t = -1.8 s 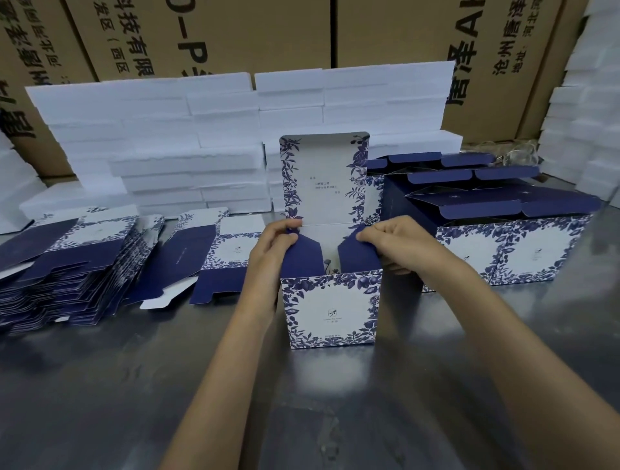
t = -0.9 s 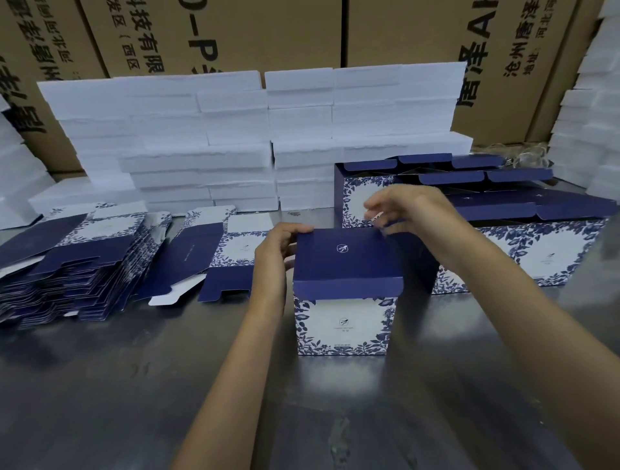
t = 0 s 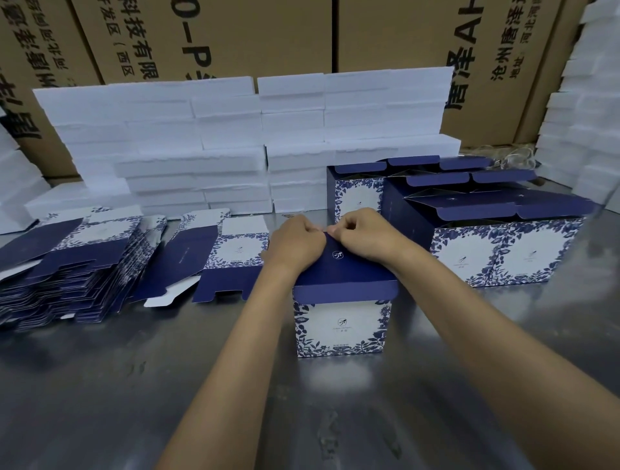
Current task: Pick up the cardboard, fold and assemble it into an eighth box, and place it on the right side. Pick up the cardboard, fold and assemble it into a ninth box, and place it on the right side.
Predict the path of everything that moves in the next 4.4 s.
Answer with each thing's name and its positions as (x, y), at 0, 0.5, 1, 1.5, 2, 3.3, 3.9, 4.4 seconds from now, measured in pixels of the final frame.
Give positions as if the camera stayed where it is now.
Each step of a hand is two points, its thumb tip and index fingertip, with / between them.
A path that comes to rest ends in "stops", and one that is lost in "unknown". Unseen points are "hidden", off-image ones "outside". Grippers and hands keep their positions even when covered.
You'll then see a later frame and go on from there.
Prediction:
navy floral gift box: (343, 293) (351, 302) (351, 312) (389, 397) (397, 403) (398, 227) (386, 208) (377, 216)
left hand: (314, 228)/(317, 236) (300, 234)/(303, 234) (298, 226)/(298, 224) (338, 249)/(328, 262) (344, 287)/(347, 284) (357, 216)/(356, 204) (354, 210)/(356, 193) (268, 270)/(278, 250)
right hand: (331, 227)/(337, 242) (353, 229)/(360, 245) (340, 224)/(346, 228) (352, 255)/(360, 266) (364, 286)/(361, 289) (380, 258)/(382, 200) (369, 246)/(382, 191) (310, 286)/(302, 289)

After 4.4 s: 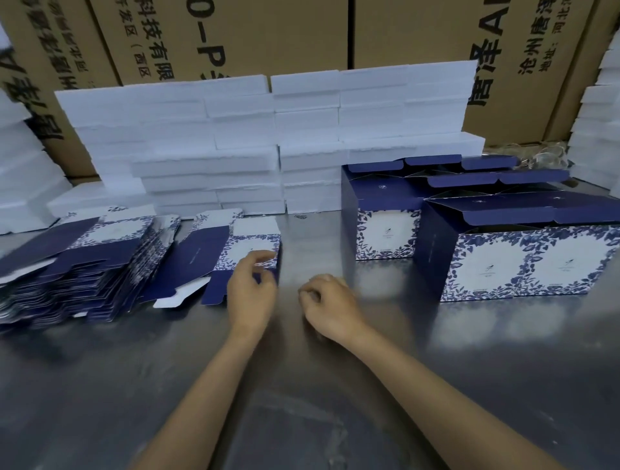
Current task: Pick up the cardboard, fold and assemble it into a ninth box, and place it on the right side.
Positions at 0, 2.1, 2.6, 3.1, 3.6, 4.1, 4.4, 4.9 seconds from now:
navy floral cardboard box blank: (217, 254) (281, 235) (219, 291) (298, 237) (311, 244) (309, 265) (307, 267) (318, 295)
right hand: (305, 292)/(297, 295) (334, 255)/(327, 253) (294, 303)/(282, 296) (352, 270)/(341, 261) (331, 276)/(322, 274) (351, 273)/(344, 265) (355, 275)/(346, 272) (371, 257)/(356, 265)

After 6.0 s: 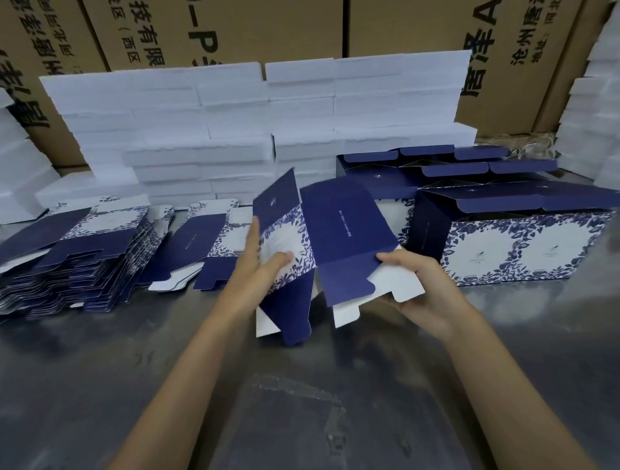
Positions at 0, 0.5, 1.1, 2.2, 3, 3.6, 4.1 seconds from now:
navy floral cardboard box blank: (320, 247) (326, 250) (314, 259) (313, 259) (311, 261) (320, 261) (324, 262)
left hand: (295, 250)/(260, 213) (318, 267)/(313, 224) (312, 272)/(293, 234) (307, 269)/(309, 235) (313, 276)/(310, 239) (310, 318)/(321, 235) (328, 260)/(326, 245)
right hand: (378, 257)/(364, 247) (375, 235)/(343, 240) (323, 276)/(340, 237) (338, 278)/(373, 295) (354, 248)/(361, 261) (337, 262)/(334, 238) (332, 261)/(329, 244)

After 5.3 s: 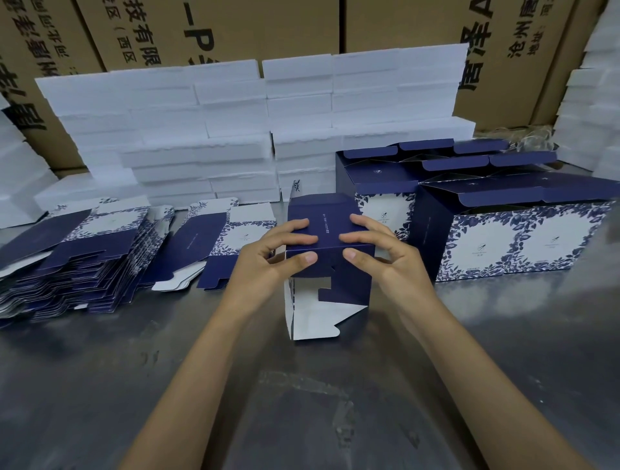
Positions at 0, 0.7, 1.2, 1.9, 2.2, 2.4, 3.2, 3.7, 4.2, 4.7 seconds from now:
navy floral cardboard box blank: (327, 257) (298, 225) (307, 249) (319, 252) (329, 257) (329, 258) (331, 257) (333, 251) (326, 248) (331, 246)
left hand: (314, 254)/(316, 240) (272, 261)/(267, 230) (338, 307)/(325, 341) (309, 254)/(310, 229) (327, 260)/(325, 238) (326, 256)/(326, 241) (302, 255)/(312, 236) (353, 324)/(337, 261) (332, 278)/(323, 253) (309, 259)/(305, 221)
right hand: (345, 253)/(341, 241) (333, 260)/(337, 225) (328, 261)/(333, 223) (351, 280)/(341, 228) (334, 261)/(332, 241) (338, 258)/(335, 241) (352, 256)/(345, 240) (374, 231)/(356, 216) (358, 287)/(343, 241) (338, 267)/(352, 238)

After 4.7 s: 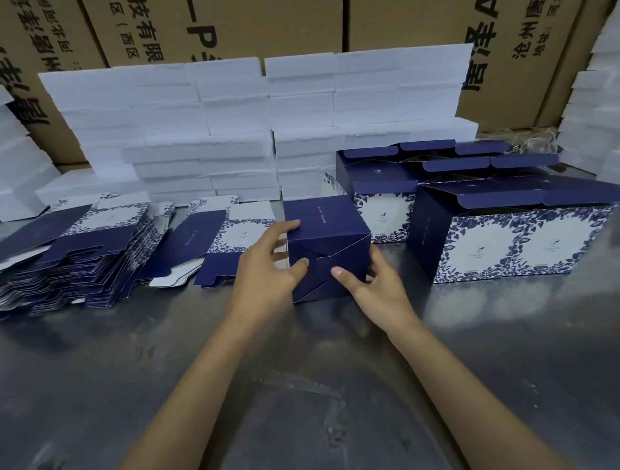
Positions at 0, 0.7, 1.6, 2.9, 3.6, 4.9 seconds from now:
navy floral cardboard box blank: (327, 247) (333, 250) (335, 238) (355, 268) (359, 273) (344, 274)
left hand: (305, 259)/(302, 222) (306, 254)/(305, 224) (322, 241)/(281, 210) (316, 226)/(327, 231) (317, 223)/(330, 235) (304, 231)/(308, 223)
right hand: (334, 268)/(349, 239) (344, 262)/(354, 252) (381, 238)/(378, 245) (374, 249)/(381, 207) (379, 253)/(382, 217) (358, 224)/(402, 245)

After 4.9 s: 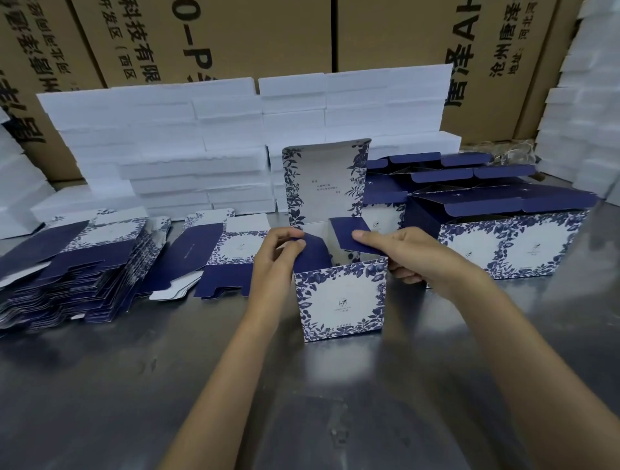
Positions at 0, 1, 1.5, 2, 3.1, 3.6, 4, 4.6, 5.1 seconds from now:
left hand: (300, 242)/(304, 234) (300, 246)/(300, 234) (299, 246)/(299, 233) (298, 246)/(300, 234) (291, 242)/(299, 233) (313, 220)/(316, 226) (310, 221)/(304, 236) (294, 223)/(300, 239) (323, 224)/(324, 230)
right hand: (352, 234)/(394, 253) (357, 233)/(391, 243) (354, 227)/(385, 238) (357, 229)/(381, 238) (343, 234)/(362, 243) (329, 226)/(328, 233) (342, 226)/(353, 228) (356, 219)/(373, 235) (332, 213)/(338, 224)

